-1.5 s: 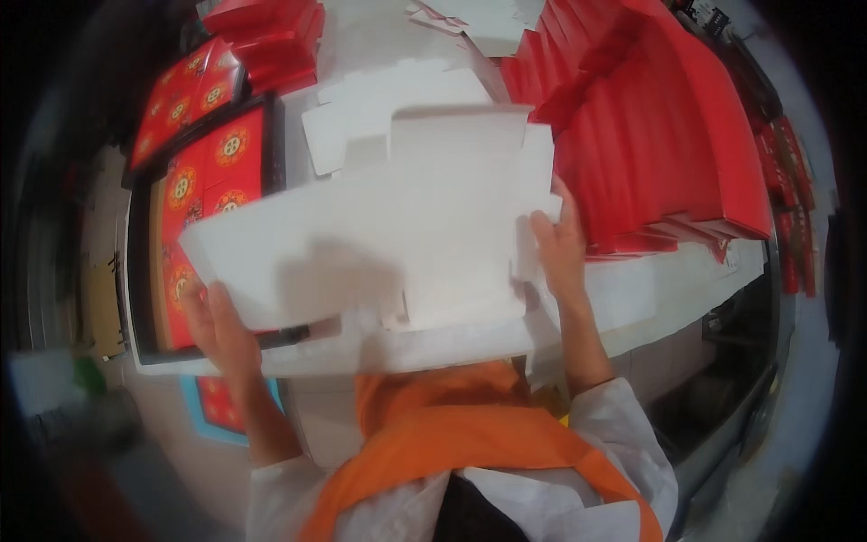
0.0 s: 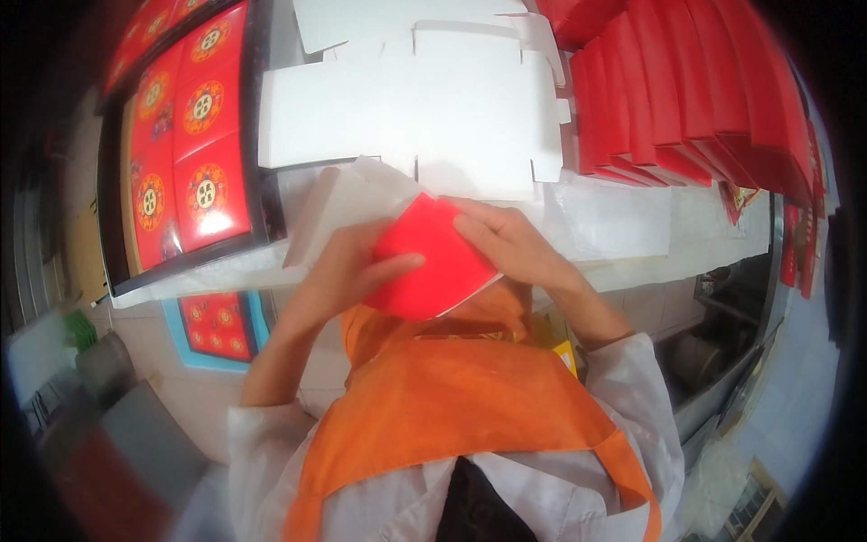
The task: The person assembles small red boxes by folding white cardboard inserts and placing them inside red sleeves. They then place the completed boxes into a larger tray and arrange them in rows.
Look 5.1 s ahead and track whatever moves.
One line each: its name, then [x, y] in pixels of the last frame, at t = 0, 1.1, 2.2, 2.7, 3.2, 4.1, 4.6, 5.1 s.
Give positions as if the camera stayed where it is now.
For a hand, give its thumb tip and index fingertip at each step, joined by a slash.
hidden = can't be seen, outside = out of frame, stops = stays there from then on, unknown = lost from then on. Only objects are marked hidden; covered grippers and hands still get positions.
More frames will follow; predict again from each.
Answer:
red and white folding carton: [431, 260] [413, 254] [409, 262] [411, 258] [410, 260] [411, 253] [441, 240] [455, 289]
left hand: [415, 258]/[407, 235] [404, 246]/[404, 223] [403, 243]/[408, 229] [409, 235]/[407, 225] [409, 239]/[410, 228] [432, 199]/[425, 180] [396, 236]/[364, 172] [402, 260]/[405, 252]
right hand: [461, 219]/[436, 204] [466, 219]/[436, 202] [454, 226]/[422, 211] [452, 236]/[423, 203] [451, 241]/[422, 213] [449, 238]/[439, 169] [492, 233]/[506, 164] [503, 242]/[494, 252]

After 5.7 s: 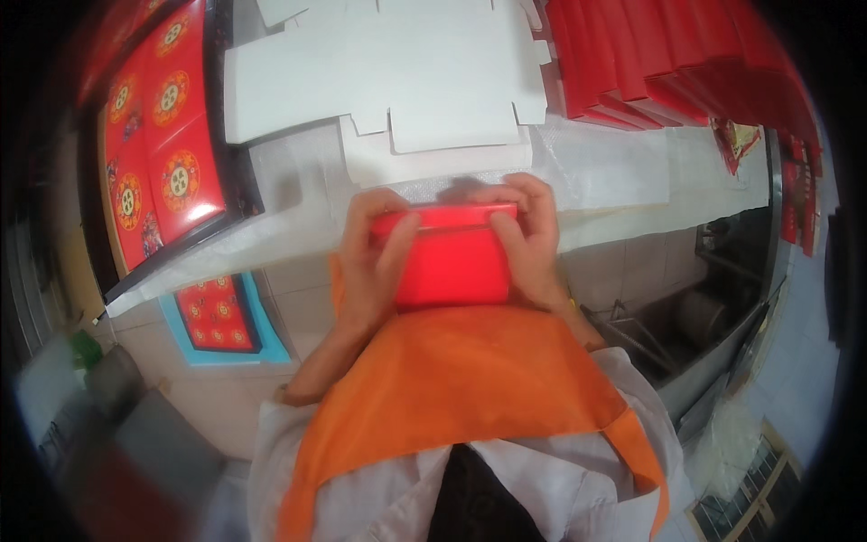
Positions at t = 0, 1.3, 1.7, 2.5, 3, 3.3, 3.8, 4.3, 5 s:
red and white folding carton: [450, 257] [277, 135] [297, 129] [323, 94] [339, 97] [310, 72] [440, 191] [424, 250] [421, 246]
silver food packet: hidden [678, 56] [674, 51] [513, 81] [428, 111] hidden hidden hidden hidden
left hand: [407, 223]/[401, 209] [228, 151]/[207, 126] [247, 141]/[245, 140] [274, 74]/[267, 54] [298, 73]/[295, 58] [245, 86]/[240, 74] [388, 243]/[353, 191] [366, 217]/[382, 215] [386, 204]/[385, 199]
right hand: [493, 214]/[501, 183] [667, 92]/[679, 90] [670, 60]/[682, 55] [538, 121]/[540, 85] [452, 100]/[418, 80] [490, 92]/[493, 45] [505, 144]/[494, 126] [471, 204]/[462, 207] [468, 192]/[461, 189]

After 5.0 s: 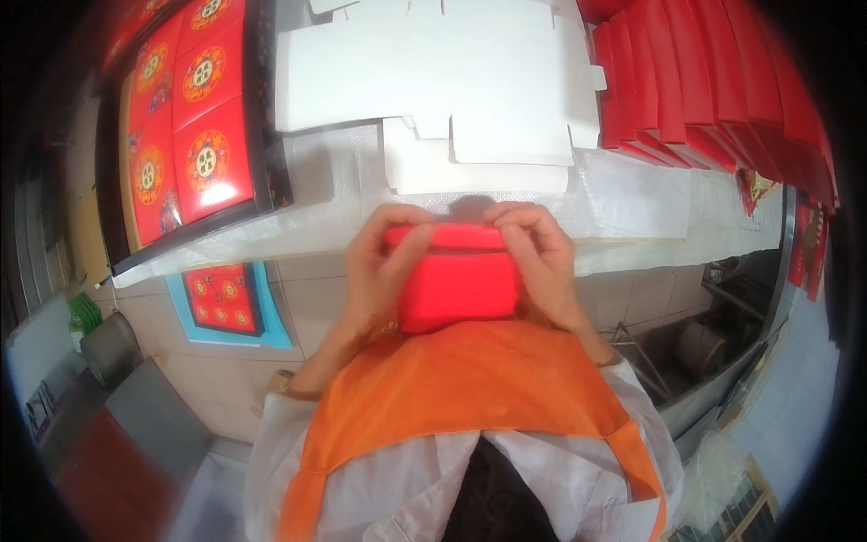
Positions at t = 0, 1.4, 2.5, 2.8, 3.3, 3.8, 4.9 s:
red and white folding carton: [455, 278] [454, 279] [137, 119] [90, 131] [111, 100] [108, 99] [117, 100]
left hand: [425, 232]/[424, 226] [407, 251]/[420, 240] [146, 160]/[162, 113] [119, 127]/[77, 139] [133, 95]/[106, 106] [136, 103]/[103, 100] [147, 87]/[120, 90]
right hand: [507, 230]/[501, 225] [501, 256]/[501, 248] outside [421, 34]/[413, 15] [425, 40]/[412, 31] [425, 44]/[414, 43] [411, 44]/[400, 41]

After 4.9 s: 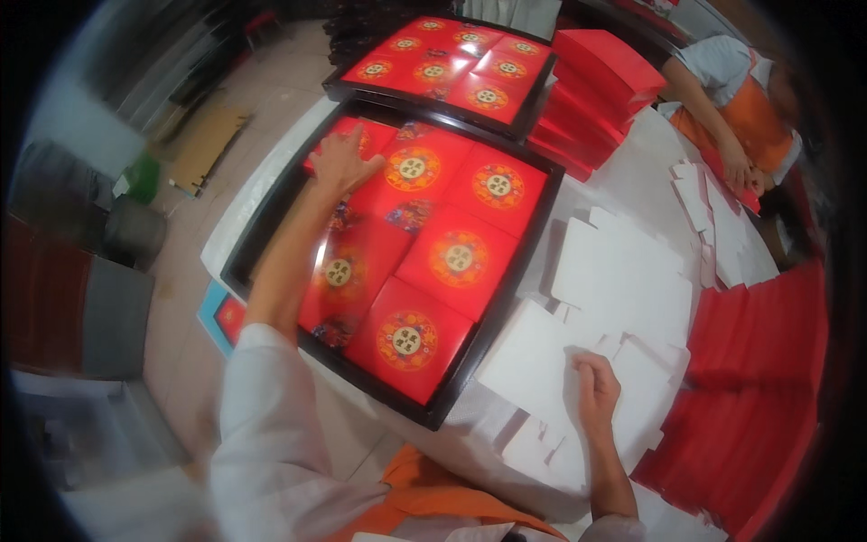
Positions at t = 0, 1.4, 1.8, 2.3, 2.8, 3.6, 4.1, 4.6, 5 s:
red and white folding carton: [574, 386] [574, 386] [574, 386] [574, 386] [591, 375] [598, 380] [597, 380] [607, 398] [590, 423]
left hand: [381, 161]/[357, 127] [503, 350]/[500, 317] [514, 355]/[511, 320] [511, 359]/[513, 326] [520, 328]/[510, 297] [527, 348]/[531, 324] [526, 351]/[528, 329] [529, 388]/[535, 342] [554, 339]/[548, 391]
right hand: [585, 367]/[581, 360] [601, 434]/[623, 411] [602, 435]/[625, 413] [622, 443]/[652, 428] [646, 435]/[672, 420] [566, 340]/[559, 332] [531, 342]/[536, 334] [603, 375]/[599, 372] [539, 451]/[545, 443]

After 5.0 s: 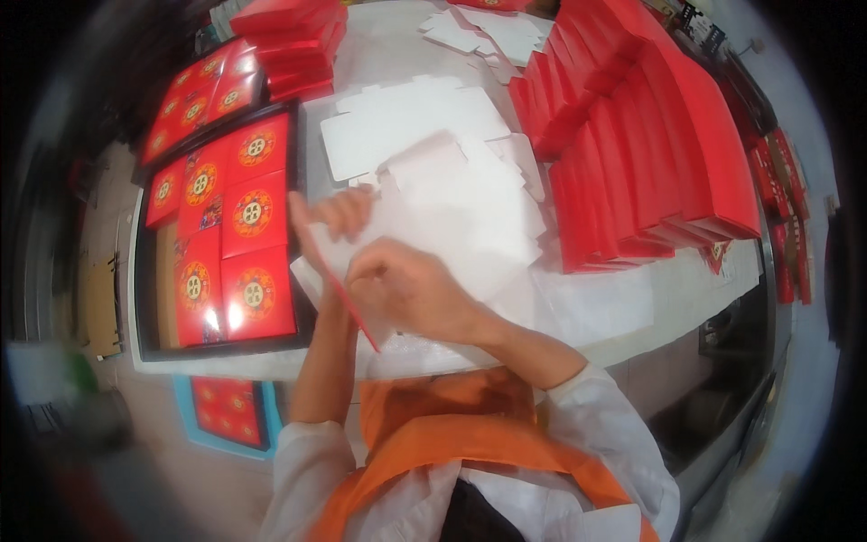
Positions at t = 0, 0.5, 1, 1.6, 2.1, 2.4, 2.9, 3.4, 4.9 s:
red and white folding carton: [427, 244] [394, 252] [455, 353] [454, 360] [447, 360] [448, 361] [450, 360] [451, 363] [452, 373]
flat white carton blank: hidden [432, 137] [430, 242] stops
left hand: [292, 197]/[330, 238] [197, 227]/[233, 258] [434, 349]/[416, 331] [435, 355]/[427, 340] [430, 351]/[428, 344] [427, 350]/[426, 343] [429, 348]/[429, 342] [434, 352]/[432, 345] [436, 366]/[436, 344]
right hand: [364, 292]/[359, 280] [514, 218]/[509, 194] [505, 324]/[484, 292] [479, 325]/[462, 309] [479, 326]/[460, 314] [483, 329]/[458, 316] [485, 328]/[462, 316] [483, 333]/[459, 318] [475, 339]/[458, 327]

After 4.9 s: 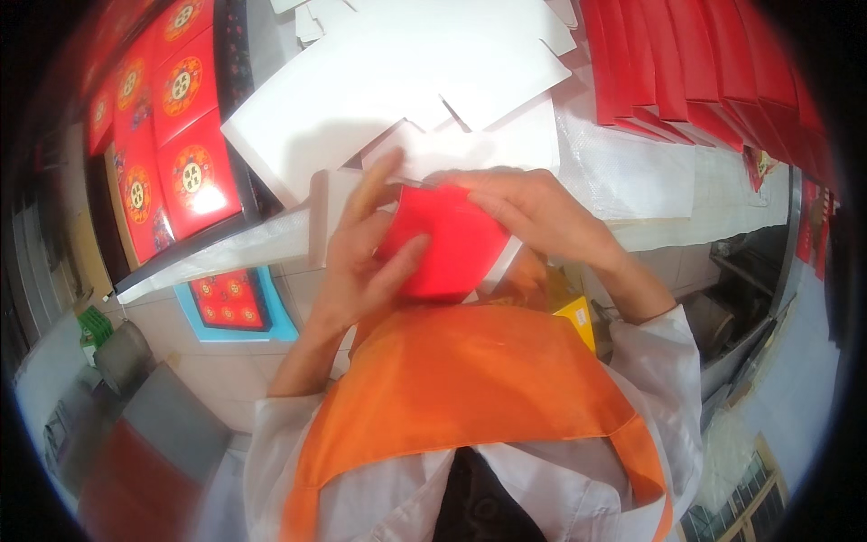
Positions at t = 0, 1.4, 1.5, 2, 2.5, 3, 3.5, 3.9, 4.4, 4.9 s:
red and white folding carton: [444, 244] [444, 240] [444, 241] [439, 234] [433, 242] [434, 244] [423, 235] [452, 223] [449, 264] [448, 269]
left hand: [421, 237]/[420, 205] [415, 224]/[423, 200] [416, 220]/[422, 200] [408, 214]/[415, 195] [407, 217]/[415, 204] [411, 212]/[420, 204] [406, 187]/[411, 178] [466, 141]/[448, 74] [394, 235]/[375, 188] [401, 231]/[367, 214]
right hand: [477, 198]/[452, 179] [484, 189]/[452, 176] [482, 190]/[453, 177] [483, 188]/[452, 180] [476, 205]/[441, 181] [483, 214]/[444, 185] [491, 227]/[451, 179] [495, 188]/[524, 102] [507, 209]/[493, 183] [502, 204]/[520, 190]

